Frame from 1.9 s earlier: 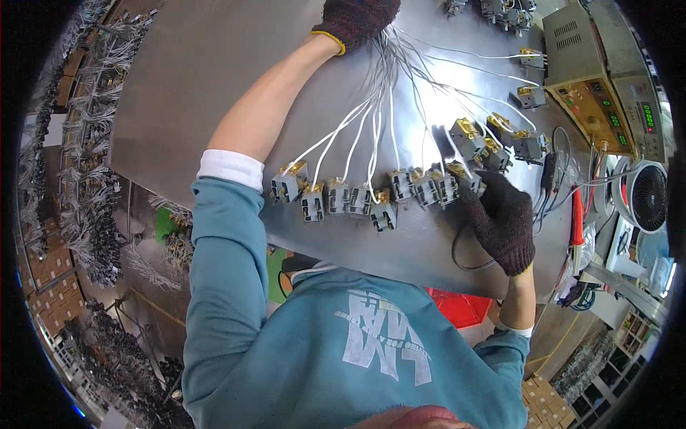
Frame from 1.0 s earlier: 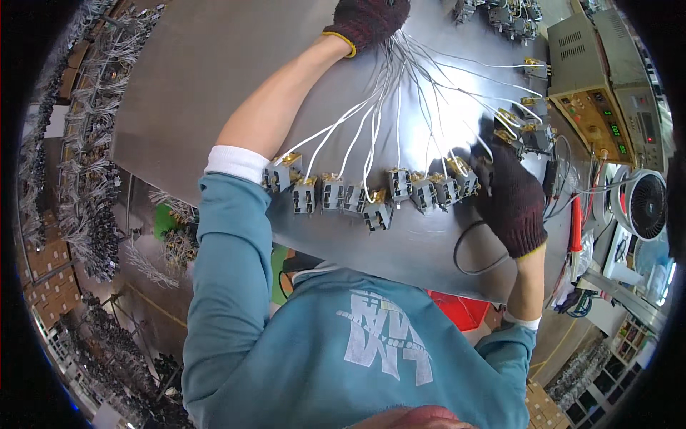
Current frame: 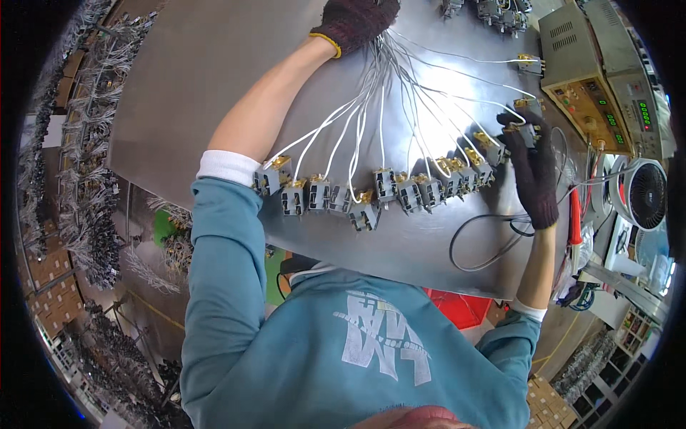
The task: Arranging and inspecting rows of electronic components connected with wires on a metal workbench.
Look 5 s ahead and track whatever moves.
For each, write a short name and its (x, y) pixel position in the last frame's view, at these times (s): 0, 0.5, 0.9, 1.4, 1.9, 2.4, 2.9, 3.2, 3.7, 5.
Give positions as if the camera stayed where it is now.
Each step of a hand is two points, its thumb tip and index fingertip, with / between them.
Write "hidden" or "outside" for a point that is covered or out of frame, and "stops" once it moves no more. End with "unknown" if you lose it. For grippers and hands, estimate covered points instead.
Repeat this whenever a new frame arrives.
bunch of white wires with grey socket components: (391, 150) (383, 140) (386, 144) (372, 121) (381, 140) (378, 140) (367, 144) (367, 138) (379, 143) (435, 121)
test probe with grey cable: hidden hidden hidden hidden hidden hidden (523, 135) (510, 140) (516, 103) (547, 146)
left hand: (396, 3)/outside outside (386, 4)/outside outside outside outside (377, 0)/outside (390, 5)/outside (404, 95)/(429, 82) (438, 79)/(472, 77)
right hand: (514, 136)/(517, 113) (528, 143)/(519, 122) (511, 120)/(518, 101) (529, 147)/(525, 125) (535, 91)/(538, 71) (527, 132)/(517, 111) (528, 150)/(515, 128) (508, 150)/(510, 120) (520, 134)/(525, 98) (549, 156)/(558, 145)

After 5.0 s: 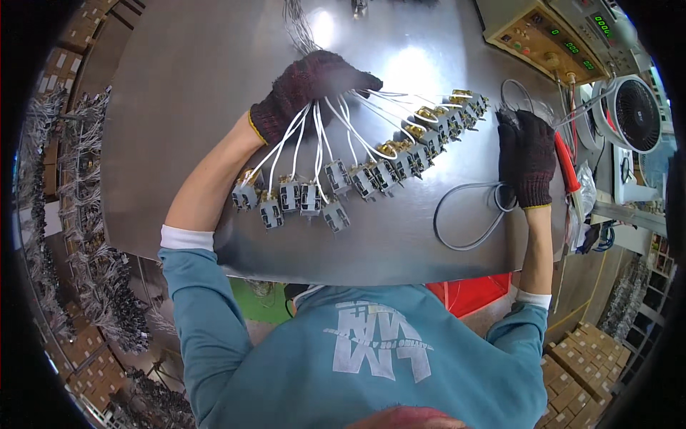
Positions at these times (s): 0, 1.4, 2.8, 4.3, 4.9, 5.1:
bunch of white wires with grey socket components: (356, 142) (357, 138) (350, 140) (350, 139) (345, 140) (342, 140)
test probe with grey cable: (508, 118) (503, 113) (478, 137) (452, 161) (447, 162) (442, 162)
left hand: (350, 97)/(382, 82) (350, 86)/(377, 75) (345, 88)/(378, 78) (350, 83)/(379, 69) (346, 83)/(379, 73) (340, 82)/(376, 73)
right hand: (513, 129)/(521, 113) (504, 126)/(502, 105) (477, 152)/(476, 130) (449, 175)/(455, 152) (446, 176)/(447, 153) (442, 177)/(440, 155)

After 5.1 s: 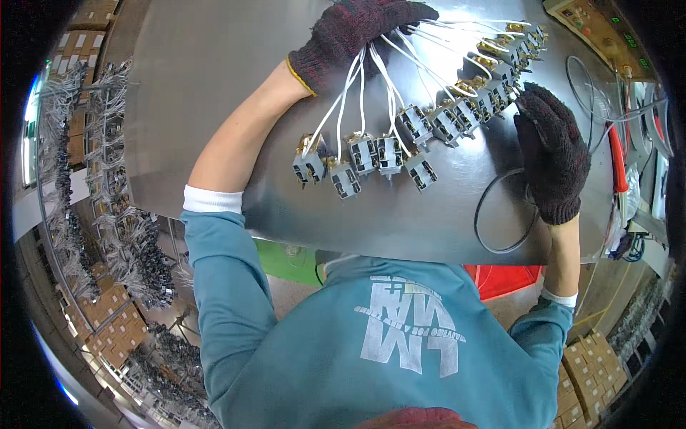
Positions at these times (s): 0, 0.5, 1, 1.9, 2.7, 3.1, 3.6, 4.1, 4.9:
bunch of white wires with grey socket components: (418, 91) (434, 87) (402, 93) (413, 79) (406, 79) (401, 86) (390, 88) (403, 89) (399, 83)
test probe with grey cable: (526, 105) (546, 117) (514, 102) (484, 88) (459, 100) (424, 117) (410, 117) (461, 159) (463, 156)
left hand: (400, 29)/(441, 13) (414, 27)/(449, 12) (377, 41)/(405, 13) (379, 39)/(382, 3) (373, 39)/(375, 1) (364, 45)/(367, 8) (349, 50)/(354, 16) (361, 47)/(369, 8) (358, 46)/(365, 0)
right hand: (526, 121)/(524, 97) (538, 129)/(544, 104) (517, 124)/(513, 95) (497, 107)/(483, 84) (488, 123)/(461, 101) (441, 137)/(419, 118) (436, 135)/(413, 118) (474, 178)/(459, 160) (488, 180)/(461, 158)

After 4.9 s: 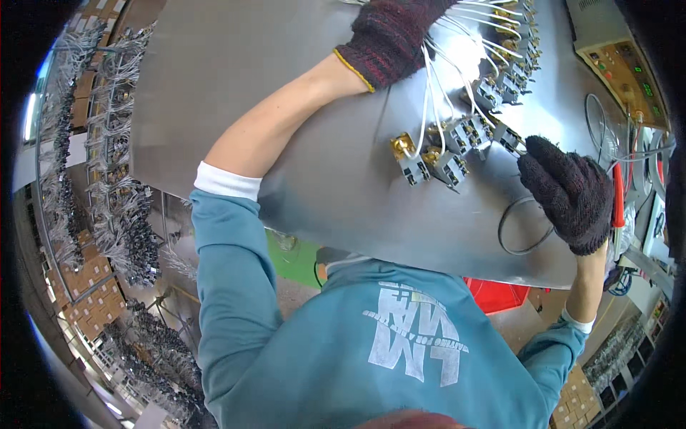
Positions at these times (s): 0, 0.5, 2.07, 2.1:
test probe with grey cable: (525, 156) (522, 155) (471, 148) (464, 144)
left hand: (436, 33)/outside (433, 23)/outside (425, 20)/outside (419, 15)/outside
right hand: (542, 181)/(527, 156) (529, 178)/(523, 152) (490, 173)/(486, 146) (484, 175)/(477, 146)

